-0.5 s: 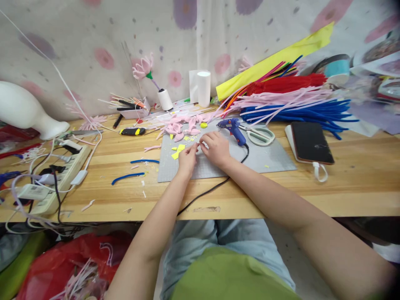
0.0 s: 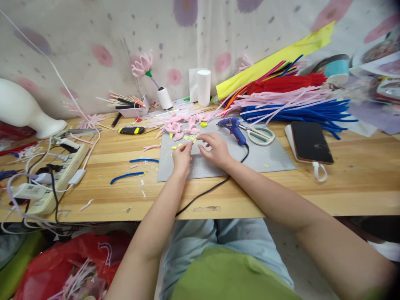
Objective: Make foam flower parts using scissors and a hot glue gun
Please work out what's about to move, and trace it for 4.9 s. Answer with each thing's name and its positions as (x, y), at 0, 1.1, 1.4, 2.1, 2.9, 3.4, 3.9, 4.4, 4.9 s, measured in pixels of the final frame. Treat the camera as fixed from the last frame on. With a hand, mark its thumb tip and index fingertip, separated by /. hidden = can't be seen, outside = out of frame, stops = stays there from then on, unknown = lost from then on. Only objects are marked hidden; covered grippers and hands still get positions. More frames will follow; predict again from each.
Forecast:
small yellow foam piece: (194, 141) (200, 141) (200, 143) (201, 143) (202, 139) (201, 141) (202, 137) (199, 141) (202, 141)
left hand: (192, 141)/(193, 143) (198, 141)/(199, 141) (199, 142)/(198, 144) (202, 143)/(196, 149) (200, 141)/(198, 143) (205, 143)/(205, 143) (199, 142)/(196, 144) (202, 142)/(195, 145) (203, 146)/(199, 145)
right hand: (200, 146)/(195, 140) (199, 142)/(205, 135) (197, 143)/(204, 137) (200, 140)/(204, 136) (202, 139)/(207, 134) (201, 139)/(206, 134) (204, 135)/(207, 131) (200, 138)/(203, 134) (201, 140)/(206, 134)

